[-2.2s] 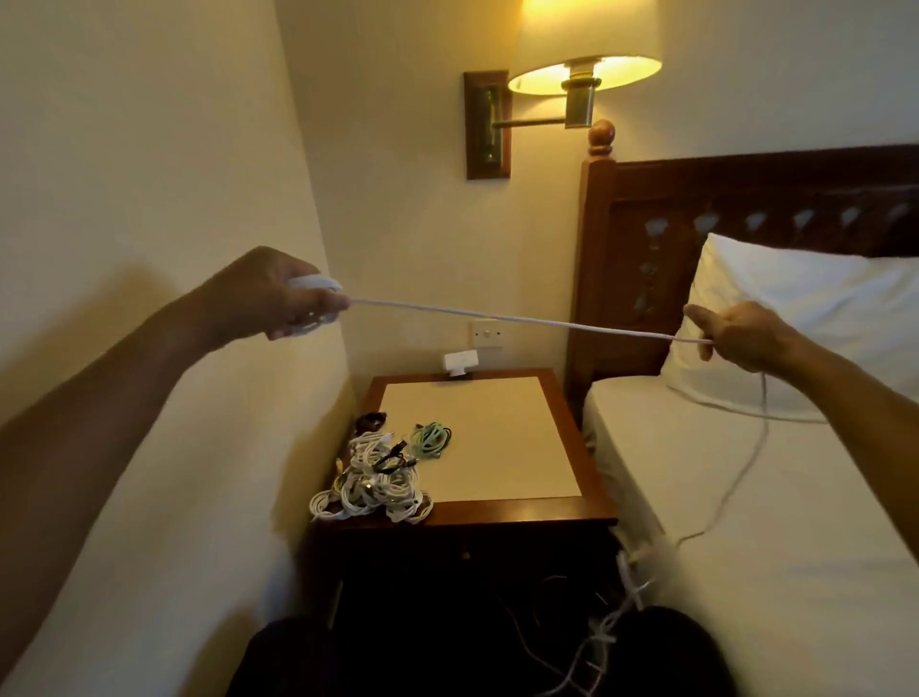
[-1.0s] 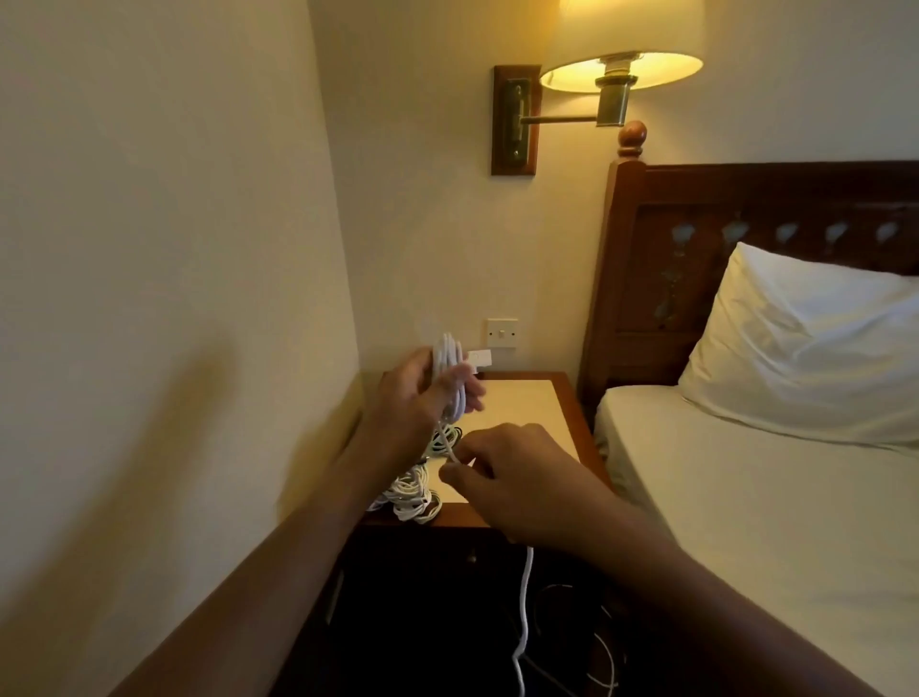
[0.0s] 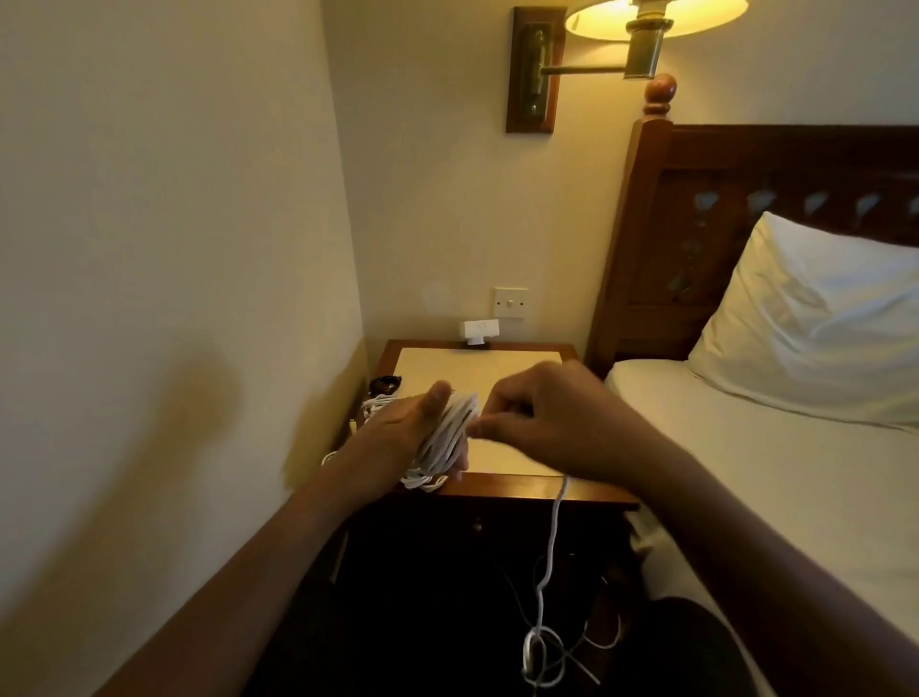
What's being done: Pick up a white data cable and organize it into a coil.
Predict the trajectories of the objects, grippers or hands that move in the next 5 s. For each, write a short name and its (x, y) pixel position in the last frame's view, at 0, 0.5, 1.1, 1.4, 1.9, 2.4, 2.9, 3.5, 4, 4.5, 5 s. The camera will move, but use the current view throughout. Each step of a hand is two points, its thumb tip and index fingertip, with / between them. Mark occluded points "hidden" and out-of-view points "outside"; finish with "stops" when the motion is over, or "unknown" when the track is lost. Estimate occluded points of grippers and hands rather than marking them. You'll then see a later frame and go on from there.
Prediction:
long white data cable: (447, 437) (441, 435) (448, 429) (445, 427) (457, 460) (463, 476) (482, 484) (444, 356) (448, 402) (461, 425) (335, 347)
left hand: (449, 381)/(471, 441) (480, 444)/(479, 433) (477, 437)/(475, 423) (468, 423)/(475, 414) (469, 479)/(485, 465) (479, 498)/(491, 485) (495, 508)/(509, 496) (462, 356)/(468, 336) (455, 382)/(468, 402) (490, 395)/(467, 427) (352, 299)/(341, 348)
right hand: (466, 421)/(480, 436) (454, 419)/(449, 423) (493, 409)/(484, 408) (482, 437)/(481, 421) (495, 414)/(496, 405) (499, 398)/(479, 398) (507, 359)/(489, 357) (423, 542)/(412, 510) (515, 377)/(501, 395) (479, 426)/(479, 438) (628, 408)/(619, 430)

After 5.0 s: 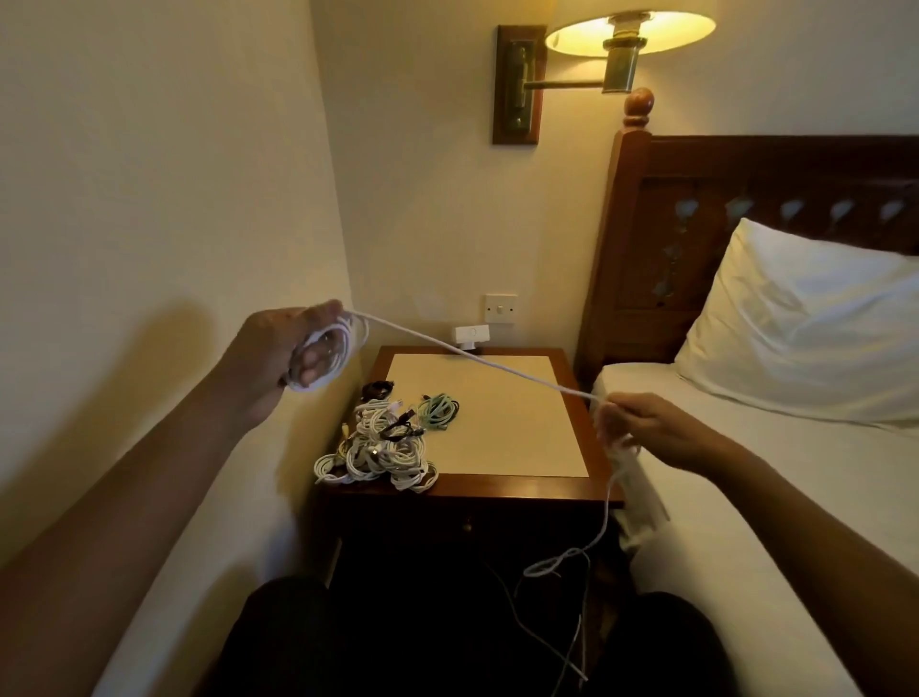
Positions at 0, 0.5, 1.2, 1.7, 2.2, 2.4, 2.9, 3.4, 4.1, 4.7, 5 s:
long white data cable: (324, 351) (414, 352) (318, 396) (403, 459) (418, 383) (433, 464) (423, 356) (349, 377) (360, 369) (431, 496) (425, 440)
left hand: (340, 304)/(330, 351) (444, 312)/(421, 363) (347, 347)/(323, 387) (440, 410)/(418, 463) (444, 384)/(437, 385) (432, 412)/(449, 476) (438, 353)/(449, 357) (383, 391)/(367, 406) (376, 335)/(372, 353) (441, 445)/(434, 482) (429, 421)/(441, 437)
right hand: (608, 408)/(599, 429) (582, 494)/(559, 458) (597, 496)/(598, 524) (494, 391)/(486, 415) (407, 510)/(409, 532) (445, 419)/(447, 425) (402, 510)/(393, 508) (552, 384)/(561, 410) (644, 568)/(636, 516) (509, 470)/(498, 493) (426, 569)/(414, 561)

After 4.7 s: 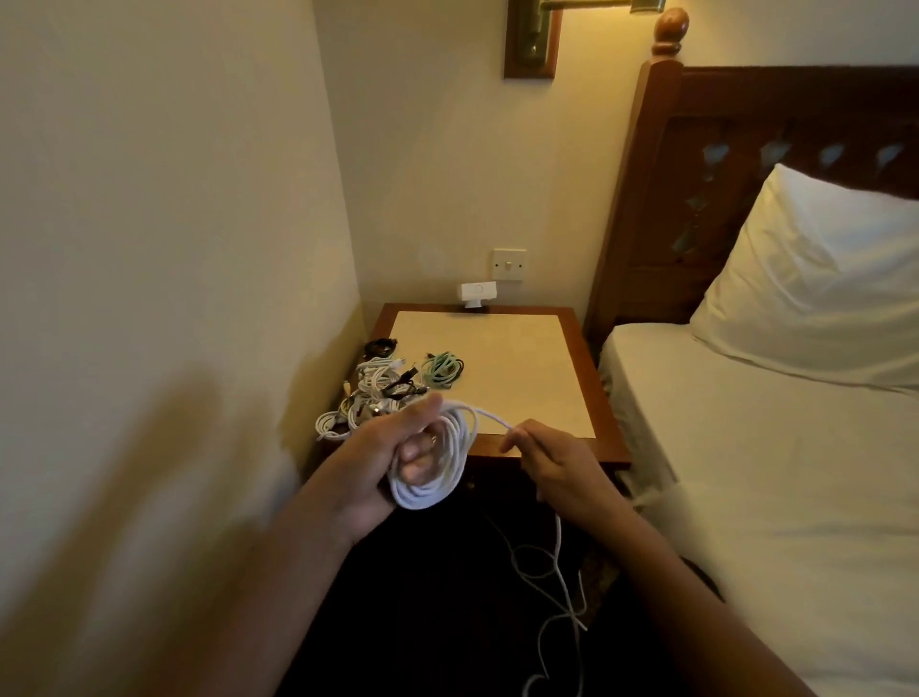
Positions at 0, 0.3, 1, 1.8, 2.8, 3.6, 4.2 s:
long white data cable: (432, 456) (426, 398) (455, 504) (451, 544) (346, 434) (432, 432) (455, 438)
left hand: (443, 403)/(435, 441) (430, 378)/(443, 395) (468, 502)/(483, 492) (455, 493)/(480, 527) (344, 412)/(332, 446) (432, 407)/(419, 439) (468, 435)/(470, 438)
right hand: (515, 430)/(503, 453) (427, 529)/(414, 520) (489, 441)/(485, 452) (442, 539)/(445, 545) (578, 492)/(584, 518) (469, 446)/(453, 459) (430, 488)/(442, 516)

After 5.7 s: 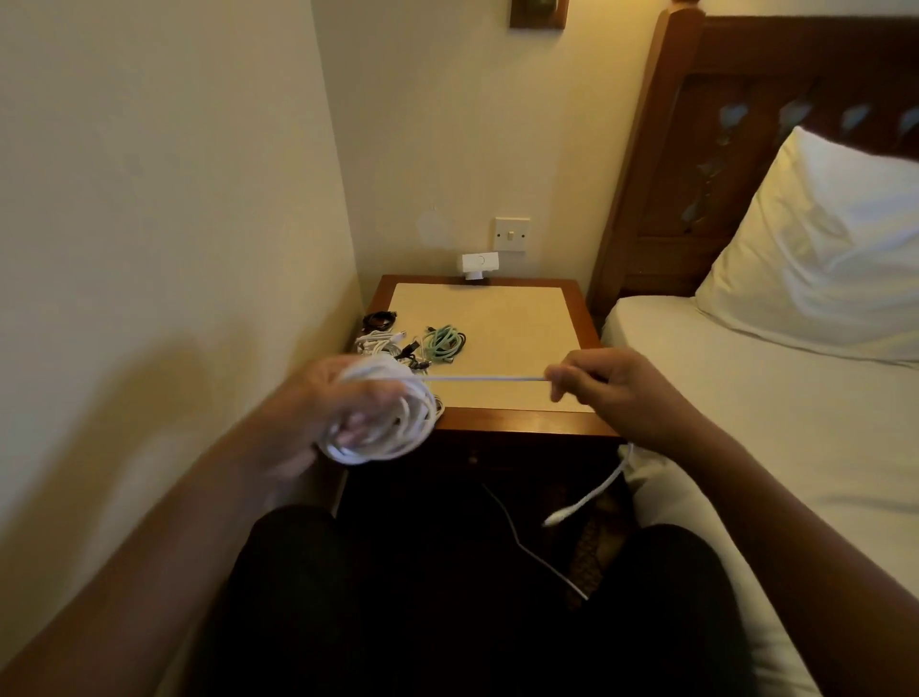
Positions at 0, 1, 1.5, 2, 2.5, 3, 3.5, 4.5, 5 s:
long white data cable: (382, 410) (443, 440) (432, 393) (463, 494) (469, 497) (472, 511) (491, 503) (471, 503) (459, 495)
left hand: (405, 399)/(403, 403) (455, 402)/(443, 430) (451, 384)/(450, 381) (481, 505)/(486, 470) (470, 490)/(492, 478) (479, 489)/(471, 479) (490, 479)/(487, 470) (471, 479)/(461, 467) (460, 474)/(439, 457)
right hand: (555, 362)/(550, 393) (508, 432)/(499, 453) (427, 522)/(428, 506) (518, 405)/(508, 413) (504, 459)/(484, 468) (515, 467)/(498, 471) (501, 483)/(498, 469) (509, 485)/(519, 455) (468, 533)/(470, 503)

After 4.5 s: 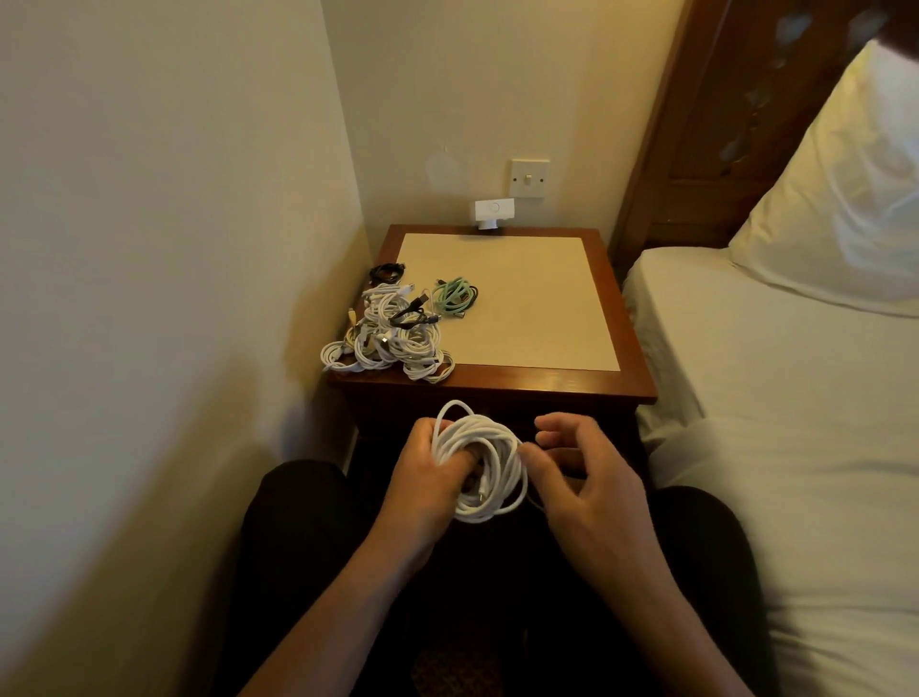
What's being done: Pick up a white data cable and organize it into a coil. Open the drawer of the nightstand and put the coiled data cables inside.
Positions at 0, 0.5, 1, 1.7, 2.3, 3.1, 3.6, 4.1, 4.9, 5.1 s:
long white data cable: (481, 464) (468, 455) (462, 459) (478, 464) (491, 473) (514, 465) (532, 485) (535, 473) (573, 411) (570, 407)
wooden nightstand drawer: (491, 410) (491, 410) (491, 410) (491, 410) (491, 410) (491, 410) (491, 410) (491, 410) (476, 412) (484, 427)
left hand: (482, 440)/(471, 427) (470, 434)/(448, 416) (458, 447)/(445, 422) (478, 441)/(466, 424) (482, 442)/(492, 429) (506, 460)/(499, 434) (517, 467)/(521, 444) (530, 443)/(530, 428) (490, 416)/(491, 427) (492, 455)/(491, 477)
right hand: (522, 448)/(534, 416) (478, 495)/(480, 465) (497, 473)/(500, 469) (522, 447)/(519, 435) (514, 480)/(502, 464) (529, 474)/(523, 451) (533, 482)/(521, 447) (542, 469)/(528, 432) (576, 410)/(574, 379) (573, 407)/(570, 376)

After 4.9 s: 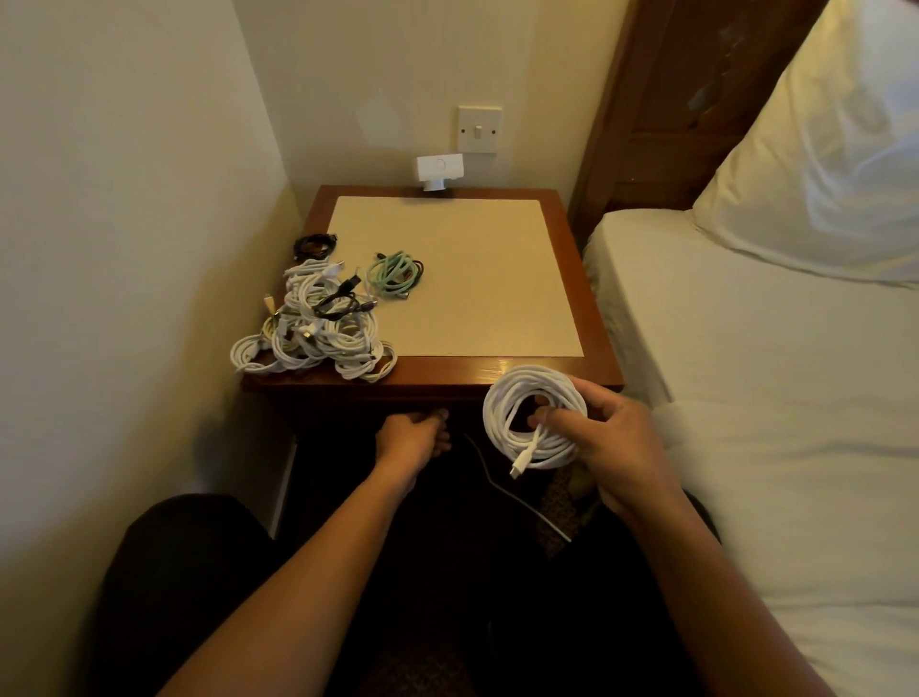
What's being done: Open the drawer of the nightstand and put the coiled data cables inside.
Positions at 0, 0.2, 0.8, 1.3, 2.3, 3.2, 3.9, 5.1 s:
long white data cable: (534, 418) (531, 414) (504, 424) (429, 432) (393, 456) (365, 413) stops
wooden nightstand drawer: (428, 407) (436, 426) (437, 468) (434, 514) (439, 522) stops
small off-white coiled cable: hidden hidden hidden hidden hidden hidden (311, 316) (324, 493)
left hand: (443, 412)/(445, 423) (446, 459)/(446, 483) (446, 482)/(436, 468) (445, 572)/(428, 563) (368, 473)/(355, 460) (345, 431)/(338, 413) (292, 446)/(291, 416) (290, 441)/(291, 418)
right hand: (537, 416)/(534, 380) (534, 414)/(531, 378) (508, 422)/(504, 390) (435, 430)/(425, 407) (406, 474)/(419, 439) (389, 429)/(384, 407) (312, 310)/(329, 317) (348, 464)/(339, 450)

